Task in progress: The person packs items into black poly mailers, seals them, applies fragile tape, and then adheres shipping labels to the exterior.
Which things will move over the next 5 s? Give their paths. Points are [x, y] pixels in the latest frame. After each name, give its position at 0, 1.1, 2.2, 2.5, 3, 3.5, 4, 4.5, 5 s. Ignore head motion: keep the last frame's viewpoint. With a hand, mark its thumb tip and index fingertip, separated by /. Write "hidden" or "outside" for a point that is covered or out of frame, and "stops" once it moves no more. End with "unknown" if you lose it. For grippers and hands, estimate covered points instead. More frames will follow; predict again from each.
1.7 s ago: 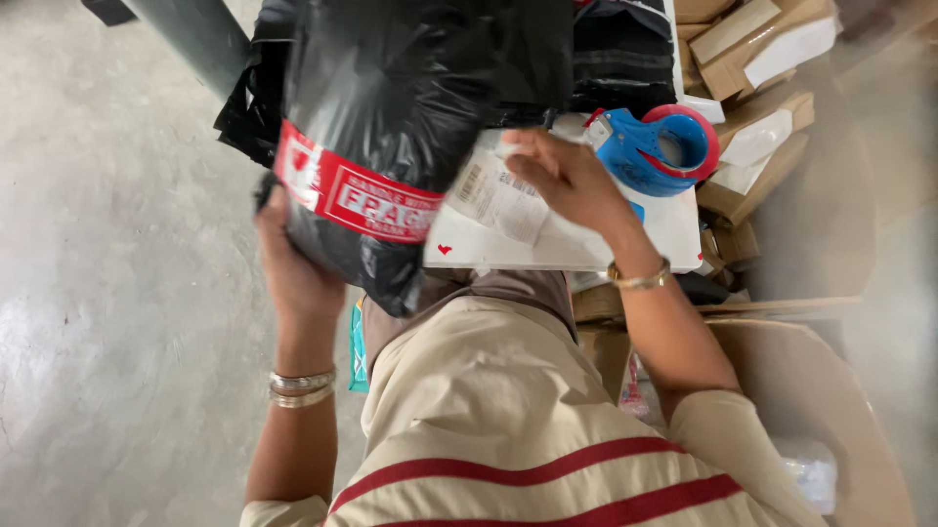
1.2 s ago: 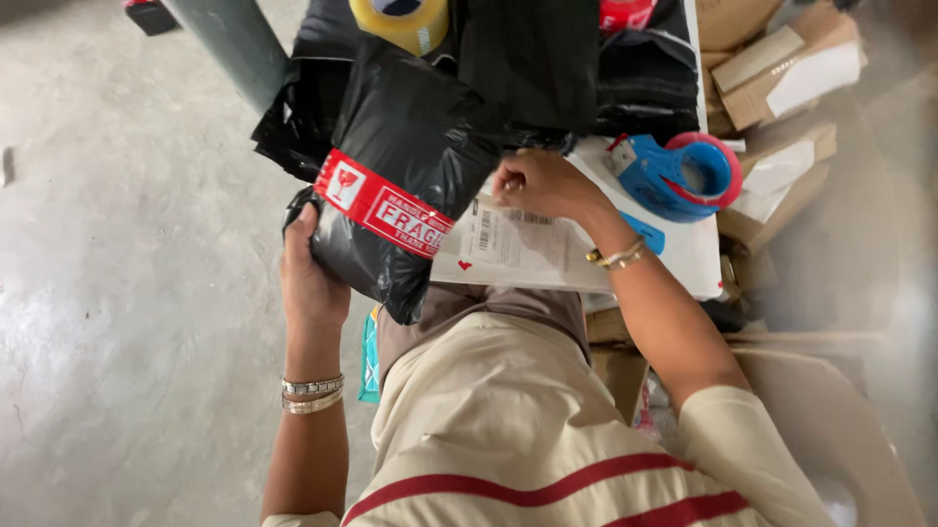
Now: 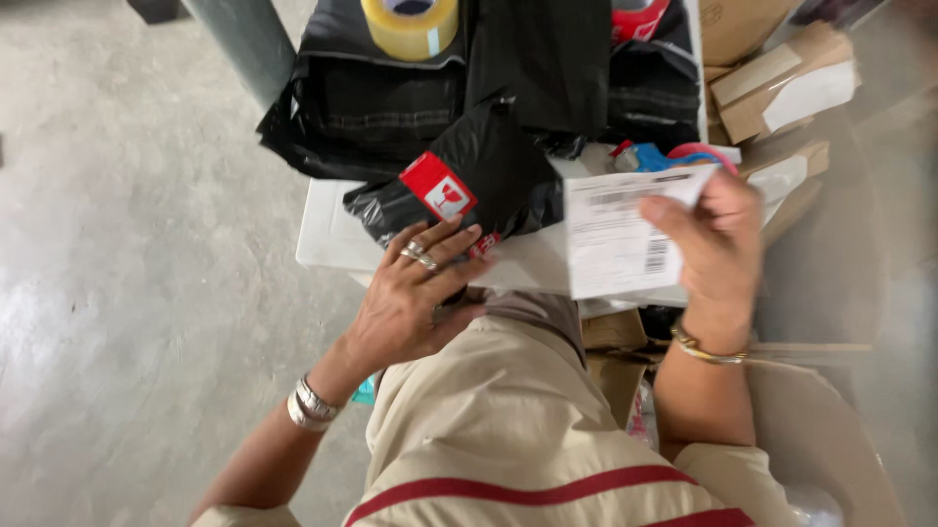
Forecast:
black parcel with red fragile tape: [454, 198] [481, 206] [481, 206] [481, 206] [481, 206] [481, 206] [481, 206] [481, 206] [492, 198]
white shipping label: [630, 231] [503, 147] [563, 185] [559, 175] [580, 189] [582, 206] [579, 203] [487, 193] [483, 206]
white label backing paper: hidden hidden hidden hidden hidden hidden [658, 222] [459, 271] [500, 300]
left hand: [476, 313]/[487, 271] [487, 199]/[482, 135] [539, 233]/[538, 216] [545, 237]/[542, 222] [548, 250]/[553, 239] [582, 277]/[572, 196] [507, 187]/[512, 181] [461, 149]/[462, 141] [476, 196]/[492, 164]
right hand: [647, 206]/[656, 190] [561, 236]/[558, 233] [574, 252]/[576, 252] [563, 270]/[569, 267] [587, 234]/[585, 235] [592, 250]/[609, 259] [660, 229]/[666, 235] [503, 295]/[501, 294] [550, 309]/[546, 309]

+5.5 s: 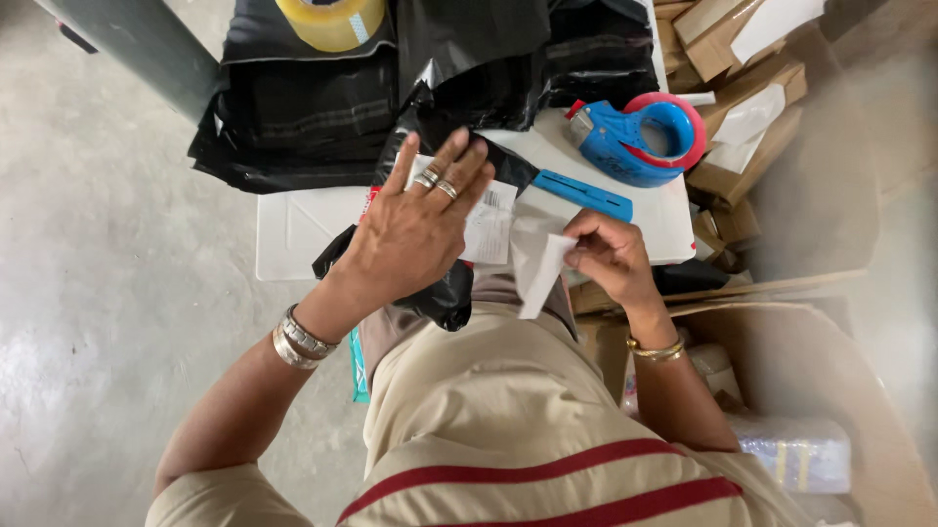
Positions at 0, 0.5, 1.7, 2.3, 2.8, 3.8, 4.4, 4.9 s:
black parcel with red fragile tape: [432, 220] [419, 215] [406, 231] [391, 219] [380, 320] [346, 336] hidden hidden
white shipping label: [472, 212] [434, 192] [407, 215] [385, 186] [432, 286] [438, 292] hidden hidden
white label backing paper: [539, 263] [521, 177] [370, 40] [413, 52] [418, 131] [433, 143] [486, 139] [518, 133]
loose crinkled black poly mailer: [472, 44] [472, 44] [472, 44] [477, 25] [427, 7] [404, 27] [458, 11] outside
left hand: [470, 227]/[460, 149] [465, 240]/[446, 145] [454, 235]/[388, 116] [372, 213]/[317, 171] [401, 292]/[355, 229] [410, 301]/[355, 230] [127, 226]/[64, 187] [458, 113]/[480, 39]
right hand: [577, 252]/[575, 245] [570, 178]/[549, 165] [363, 164]/[363, 77] [423, 109]/[414, 83] [455, 221]/[448, 178] [475, 153]/[466, 169] [506, 170]/[508, 143] [545, 143]/[544, 123]

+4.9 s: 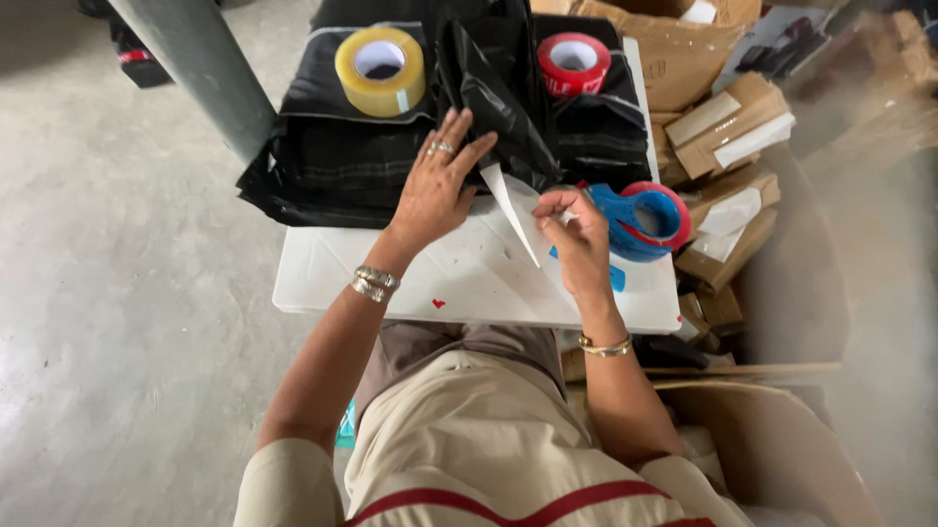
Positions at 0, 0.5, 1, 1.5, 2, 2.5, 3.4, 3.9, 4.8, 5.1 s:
white label backing paper: [519, 209] [583, 154] [767, 224] hidden hidden hidden hidden hidden hidden hidden
bubble-wrapped purple item: [792, 519] [792, 519] [792, 519] [792, 519] [767, 470] [797, 312] [437, 263] [436, 268] [438, 265] [442, 244]
blue utility knife: [610, 274] [610, 274] [610, 274] [610, 274] [610, 274] [610, 274] [611, 257] [505, 231] [628, 244] [605, 255]
folded white shipping label: hidden hidden hidden hidden hidden [731, 299] [417, 233] [429, 233] [406, 200] [418, 200]
loose crinkled black poly mailer: [495, 95] [499, 99] [527, 131] [524, 141] stops
left hand: [469, 189]/[492, 134] [468, 174]/[492, 131] [476, 191]/[498, 142] [441, 187]/[447, 172] [460, 193]/[457, 148] [543, 294]/[531, 189] [404, 331]/[384, 257] [403, 335]/[404, 263] [403, 339]/[395, 240] [391, 326]/[366, 224]
right hand: [541, 219]/[541, 203] [645, 171]/[624, 160] [774, 238]/[791, 225] [780, 378]/[792, 375] [785, 450]/[847, 486] [833, 340]/[854, 311] [605, 268]/[610, 238] [525, 230]/[489, 229] [628, 264]/[616, 231] [561, 266]/[561, 216]

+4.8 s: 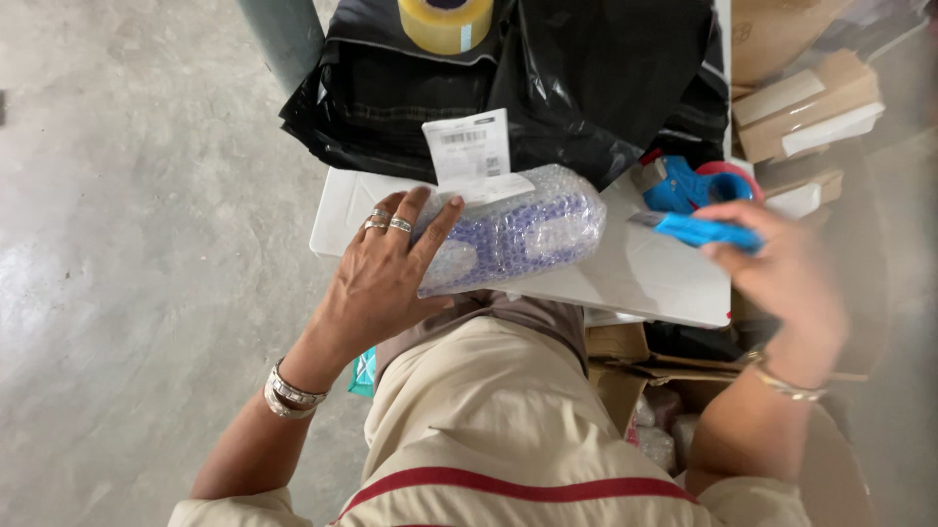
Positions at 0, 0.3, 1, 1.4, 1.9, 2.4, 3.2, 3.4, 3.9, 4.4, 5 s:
bubble-wrapped purple item: [506, 231] [521, 209] [415, 149] [450, 182] [577, 253] [764, 237] [717, 232] [710, 225] stops
blue utility knife: [698, 230] [669, 237] stops
folded white shipping label: [472, 154] [491, 155] [640, 313] [626, 286] [623, 300] [620, 315] stops
black poly mailer: hidden hidden hidden hidden hidden hidden hidden hidden hidden [676, 100] [676, 23]
loose crinkled black poly mailer: [604, 85] [604, 85] [604, 85] [604, 85] [604, 85] [604, 85] [603, 38] [666, 9] [678, 61] stops
left hand: [448, 302]/[456, 197] [445, 289]/[431, 176] [394, 256]/[329, 150] [418, 255]/[377, 172] [481, 300]/[486, 195] [604, 268]/[686, 217] [577, 31]/[580, 30] [636, 96]/[645, 100] [652, 93]/[647, 93] [658, 88]/[657, 88] outside
right hand: [697, 251]/[691, 215] [623, 244]/[634, 190] [635, 311]/[640, 279] [639, 307]/[634, 264] [638, 301]/[635, 246] [735, 334]/[694, 275] [705, 323]/[682, 266] [702, 318]/[680, 267] [707, 316]/[676, 265] [709, 316]/[679, 265] [702, 318]/[674, 257]

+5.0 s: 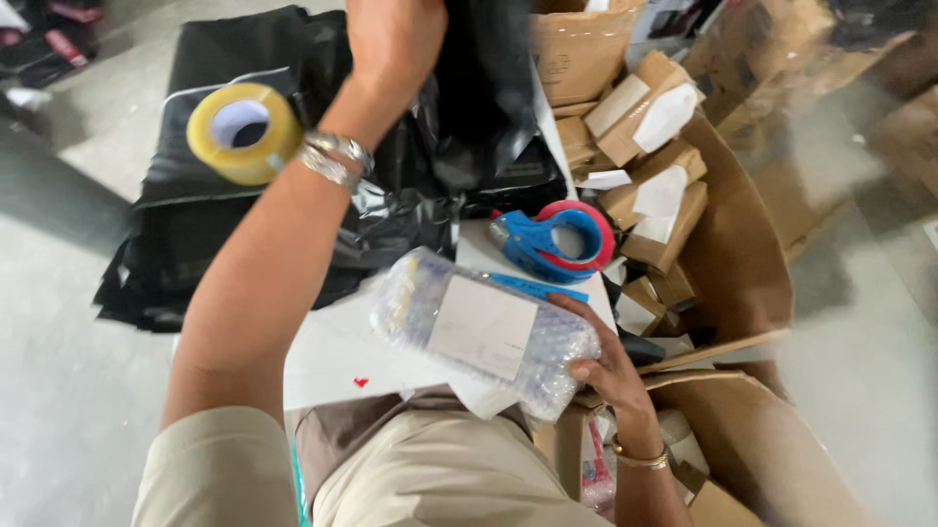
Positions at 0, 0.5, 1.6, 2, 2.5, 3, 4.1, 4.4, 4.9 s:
bubble-wrapped purple item: [484, 331] [548, 310] [466, 349] [464, 357] [446, 333] [456, 317] [403, 366] [407, 390] [428, 454]
black poly mailer: [481, 88] hidden [291, 205] [291, 224] [305, 198] [303, 215] [374, 233] [382, 253] [399, 318]
right hand: [576, 370]/[553, 301] [640, 360]/[618, 289] [513, 417]/[517, 344] [492, 400]/[513, 333] [498, 373]/[508, 330] [511, 354]/[503, 322] [454, 341]/[450, 331] [459, 365]/[457, 356] [502, 442]/[503, 436]

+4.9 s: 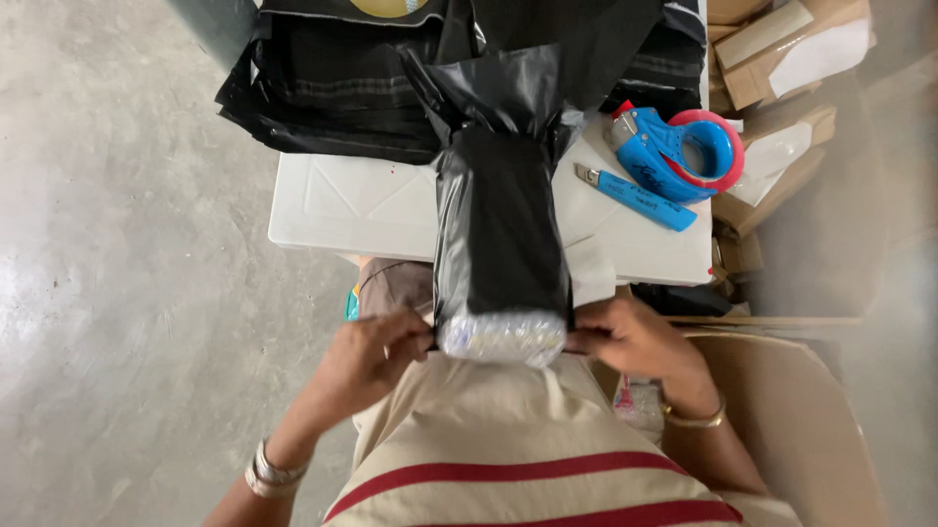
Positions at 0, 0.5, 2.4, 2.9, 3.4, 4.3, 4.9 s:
bubble-wrapped purple item: [501, 334] [530, 38] hidden hidden hidden hidden hidden
black poly mailer: [498, 198] [542, 248] hidden [511, 133] [523, 171] [527, 201] [521, 203]
left hand: [423, 337]/[420, 334] [395, 83]/[408, 111] unknown
right hand: [573, 340]/[572, 336] [710, 131]/[719, 131] outside [601, 210]/[609, 229] [596, 243]/[611, 186] [471, 300]/[475, 292] [480, 317]/[485, 312]

